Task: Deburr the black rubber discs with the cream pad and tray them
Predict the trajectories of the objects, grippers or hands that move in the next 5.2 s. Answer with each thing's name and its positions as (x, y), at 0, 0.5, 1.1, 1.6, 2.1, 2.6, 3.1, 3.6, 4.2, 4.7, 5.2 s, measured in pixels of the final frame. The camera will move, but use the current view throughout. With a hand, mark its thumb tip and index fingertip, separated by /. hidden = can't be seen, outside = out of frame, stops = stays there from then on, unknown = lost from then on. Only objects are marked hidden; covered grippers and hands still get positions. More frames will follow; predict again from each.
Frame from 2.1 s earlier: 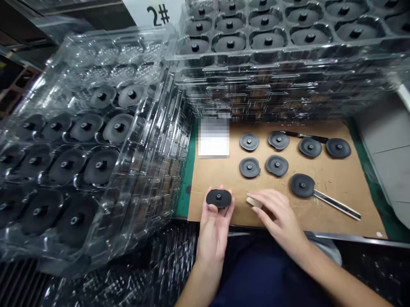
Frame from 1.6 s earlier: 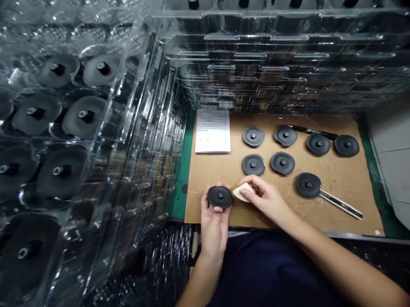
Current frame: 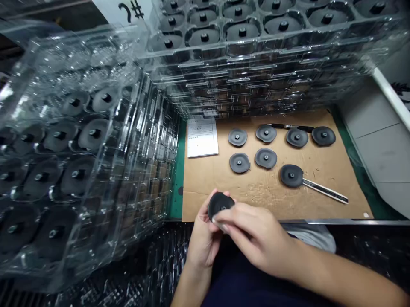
black rubber disc: (221, 207) (242, 216) (248, 223) (227, 196) (228, 194) (231, 204) (248, 213) (254, 226) (246, 237) (232, 223) (231, 216)
cream wedge pad: (220, 223) (246, 205) (261, 179) (253, 191) (250, 174) (232, 223) (243, 195) (239, 190) (229, 208) (249, 183) (227, 213)
left hand: (223, 216)/(219, 189) (240, 233)/(232, 194) (238, 235)/(243, 198) (215, 199)/(224, 183) (220, 202)/(223, 181) (237, 208)/(225, 183) (250, 219)/(236, 187) (250, 225)/(248, 197) (233, 226)/(242, 204) (226, 232)/(226, 199) (227, 229)/(222, 198)
right hand: (226, 213)/(211, 211) (262, 216)/(245, 209) (267, 183)/(261, 167) (257, 197)/(251, 182) (254, 182)/(245, 169) (242, 220)/(224, 210) (271, 213)/(252, 204) (267, 204)/(249, 203) (272, 220)/(247, 212) (252, 187)/(245, 182) (252, 241)/(233, 236)

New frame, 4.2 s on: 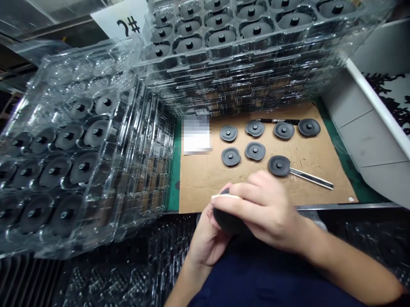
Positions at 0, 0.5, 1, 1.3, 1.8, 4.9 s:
black rubber disc: (229, 217) (218, 206) (217, 200) (213, 210) (227, 211) hidden
cream wedge pad: (221, 198) (242, 178) (219, 206) (234, 188) stops
left hand: (217, 206)/(228, 190) (211, 212)/(215, 187) (212, 210)/(210, 185) (200, 223)/(207, 190) (240, 225)/(194, 189) unknown
right hand: (245, 196)/(224, 191) (241, 178)/(235, 174) (231, 217)/(214, 212) (240, 187)/(231, 183) (249, 190)/(241, 187) outside

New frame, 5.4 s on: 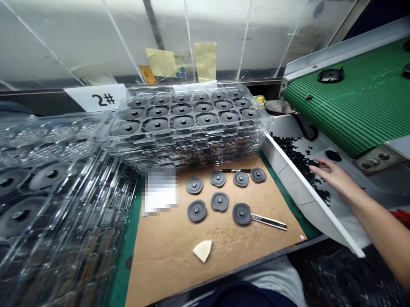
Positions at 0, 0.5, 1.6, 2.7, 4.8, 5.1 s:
cream wedge pad: (203, 250) (203, 250) (203, 250) (203, 250) outside (158, 292)
black rubber disc: (322, 165) (235, 233) (173, 303) (176, 291) hidden outside
right hand: (315, 166)/(318, 160) (242, 226)/(227, 224) (195, 306)/(187, 262) (211, 261)/(206, 237) outside (184, 282)/(170, 275)

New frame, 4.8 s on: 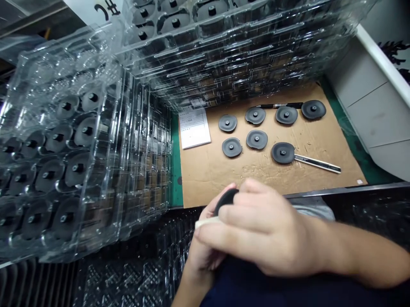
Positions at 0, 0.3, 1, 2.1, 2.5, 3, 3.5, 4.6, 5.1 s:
cream wedge pad: (206, 223) (205, 193) (211, 193) (230, 171) (248, 183) (237, 179) (223, 173) (196, 201) (207, 176)
black rubber disc: hidden (224, 213) (223, 179) (226, 192) (227, 197) (222, 197) (218, 198) hidden (211, 192)
right hand: (229, 218)/(210, 214) (228, 189)/(213, 183) (235, 193)/(219, 183) (244, 174)/(228, 175) (250, 179)/(242, 177) (233, 185)/(215, 185) (230, 170)/(216, 168) (210, 200)/(196, 197) (224, 187)/(208, 176)

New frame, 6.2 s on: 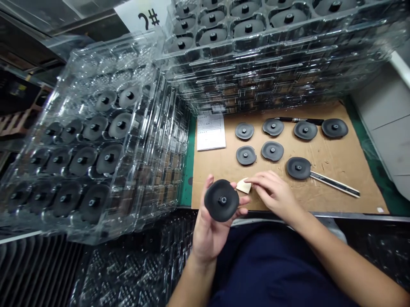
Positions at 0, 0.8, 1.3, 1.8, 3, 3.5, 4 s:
black rubber disc: (222, 200) (256, 215) (114, 289) (150, 279) hidden hidden hidden
black rubber disc: hidden hidden hidden hidden outside outside (333, 145)
left hand: (211, 209)/(213, 179) (244, 217)/(249, 225) (108, 296)/(108, 294) (143, 283)/(139, 276) unknown
right hand: (256, 186)/(245, 183) (272, 215)/(281, 230) (255, 206)/(259, 209) (253, 205)/(258, 207) outside outside (328, 148)/(305, 160)

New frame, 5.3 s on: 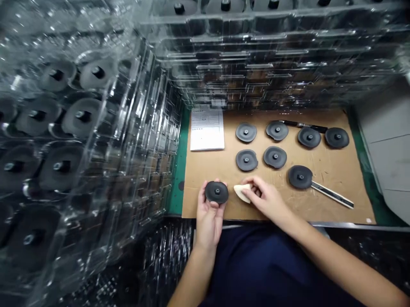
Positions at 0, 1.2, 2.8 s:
cream wedge pad: (242, 192) (236, 217) (261, 196)
black rubber disc: (217, 192) (226, 198) hidden
left hand: (214, 200)/(207, 182) (229, 206)/(222, 183) unknown
right hand: (242, 187)/(241, 183) (231, 206)/(220, 208) (284, 207)/(266, 202)

